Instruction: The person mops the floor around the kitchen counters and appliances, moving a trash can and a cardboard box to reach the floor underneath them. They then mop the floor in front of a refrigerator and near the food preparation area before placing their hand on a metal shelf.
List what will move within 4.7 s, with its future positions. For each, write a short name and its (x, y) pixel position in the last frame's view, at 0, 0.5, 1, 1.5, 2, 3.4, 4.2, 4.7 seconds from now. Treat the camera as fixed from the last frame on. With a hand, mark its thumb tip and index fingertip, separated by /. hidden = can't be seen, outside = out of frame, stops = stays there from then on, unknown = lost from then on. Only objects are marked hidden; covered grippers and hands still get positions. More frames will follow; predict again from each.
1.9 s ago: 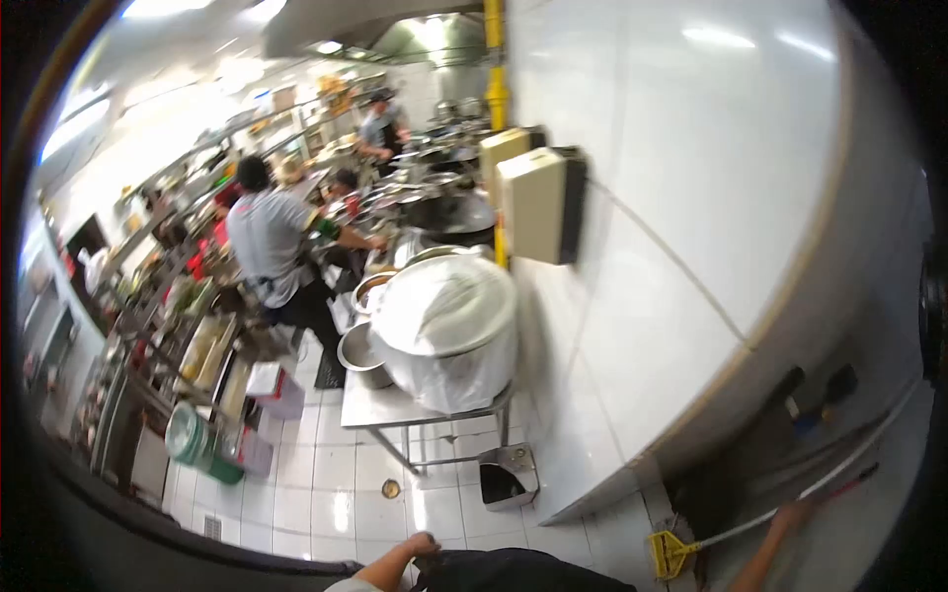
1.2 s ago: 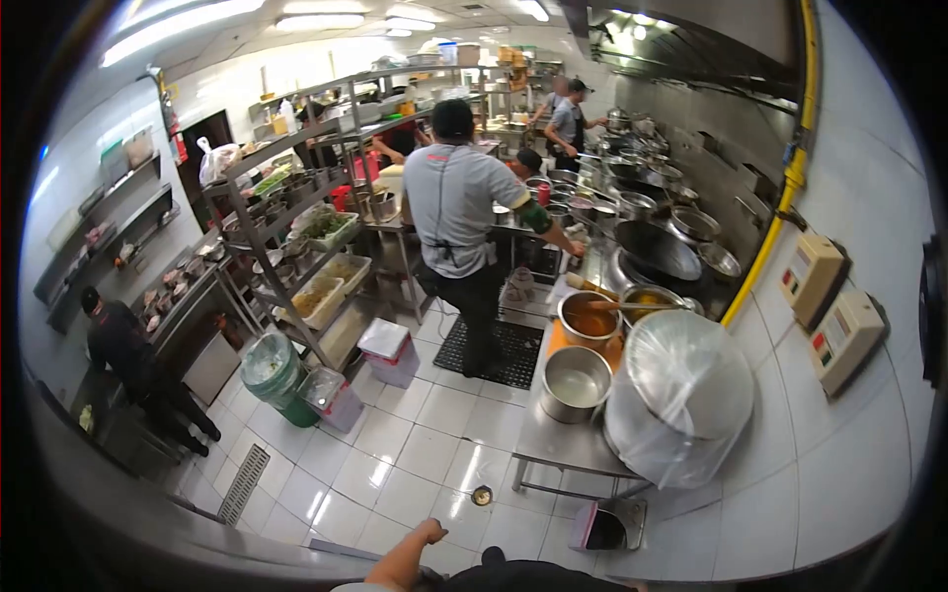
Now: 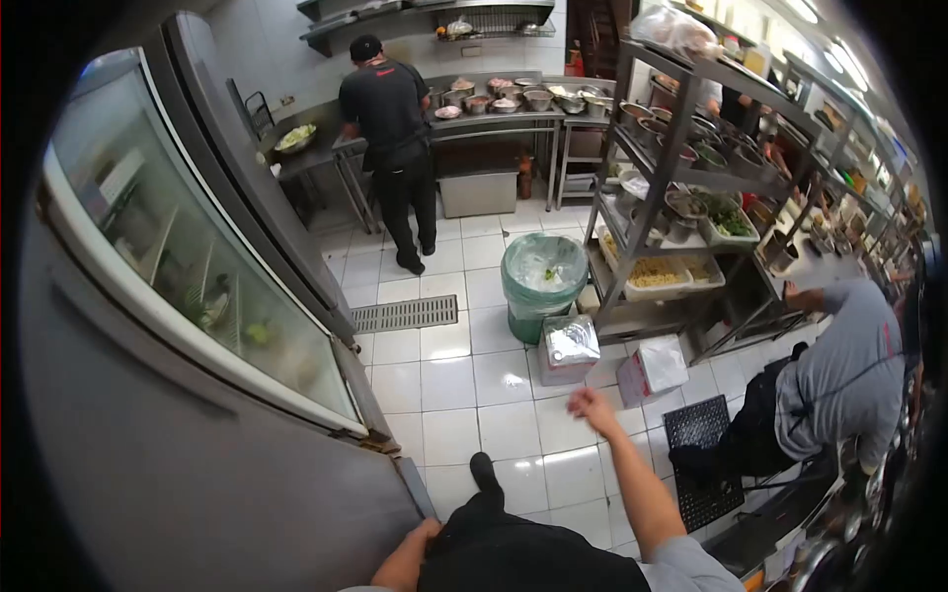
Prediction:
left hand: (447, 521)/(437, 528) (412, 388)/(409, 393) (388, 337)/(385, 345) (388, 304)/(383, 309) (466, 147)/(465, 150) (634, 136)/(635, 134) (649, 123)/(647, 122) (650, 128)/(647, 128)
right hand: (578, 401)/(574, 401) (587, 469)/(581, 458) (600, 169)/(620, 172) (619, 169)/(625, 172) (615, 170)/(621, 177) (582, 238)/(583, 247) (697, 188)/(695, 191) (665, 227)/(663, 230)

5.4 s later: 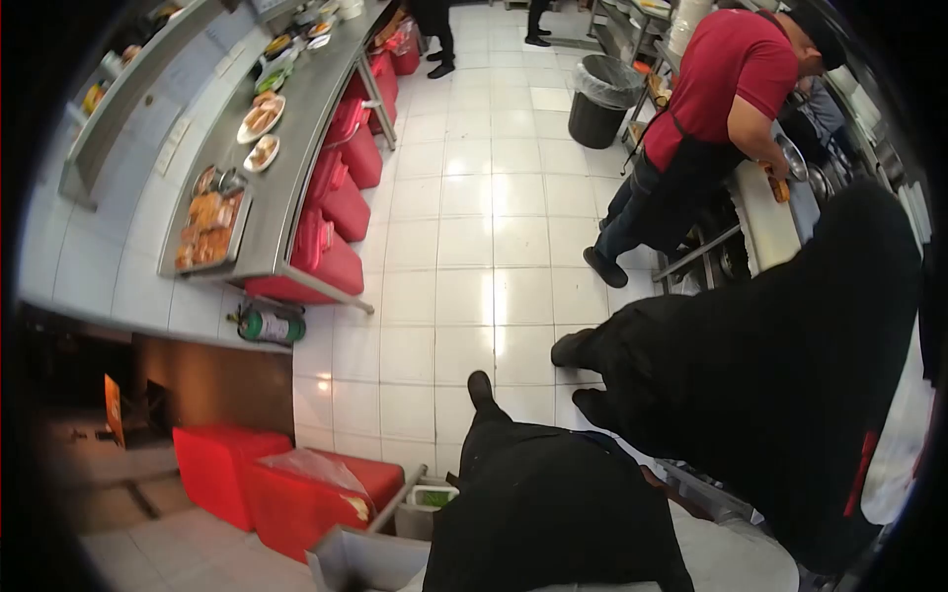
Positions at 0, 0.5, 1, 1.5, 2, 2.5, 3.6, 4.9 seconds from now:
left hand: (461, 506)/(457, 510) (380, 232)/(379, 237) (400, 284)/(394, 289) (428, 170)/(423, 178) (465, 80)/(462, 86) (456, 98)/(448, 104) (503, 34)/(498, 37) (578, 16)/(572, 19)
right hand: (617, 468)/(617, 467) (565, 415)/(571, 418) (571, 247)/(572, 253) (556, 164)/(558, 172) (553, 189)/(555, 197) (580, 67)/(579, 71) (652, 11)/(650, 14) outside

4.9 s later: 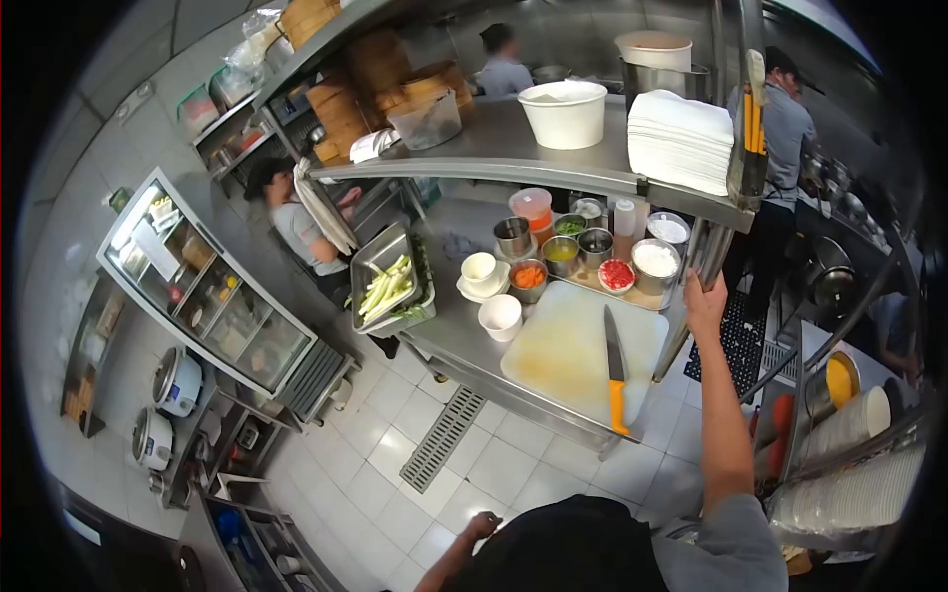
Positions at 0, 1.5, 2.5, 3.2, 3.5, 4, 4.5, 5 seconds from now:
left hand: (503, 516)/(496, 520) (502, 547)/(500, 547) stops

